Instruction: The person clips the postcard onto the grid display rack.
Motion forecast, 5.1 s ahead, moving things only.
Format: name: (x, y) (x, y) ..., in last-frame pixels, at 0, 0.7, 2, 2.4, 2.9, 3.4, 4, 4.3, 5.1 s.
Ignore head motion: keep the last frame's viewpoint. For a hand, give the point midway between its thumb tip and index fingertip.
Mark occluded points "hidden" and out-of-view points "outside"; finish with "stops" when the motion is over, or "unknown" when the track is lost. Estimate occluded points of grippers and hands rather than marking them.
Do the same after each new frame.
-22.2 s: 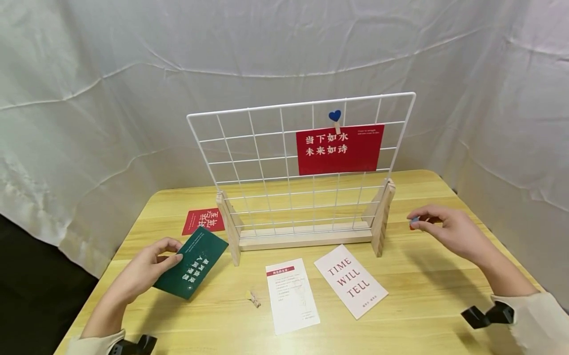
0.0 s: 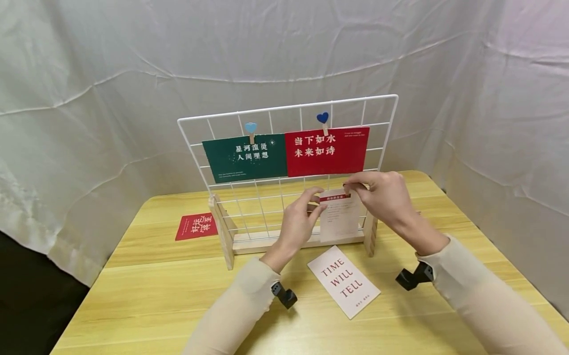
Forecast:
left hand: (327, 199) (328, 198) (327, 198) (327, 199) (327, 200) (323, 202) (317, 215) (314, 221) (289, 242)
right hand: (348, 184) (346, 180) (344, 183) (343, 183) (343, 184) (345, 186) (352, 188) (354, 194) (359, 223)

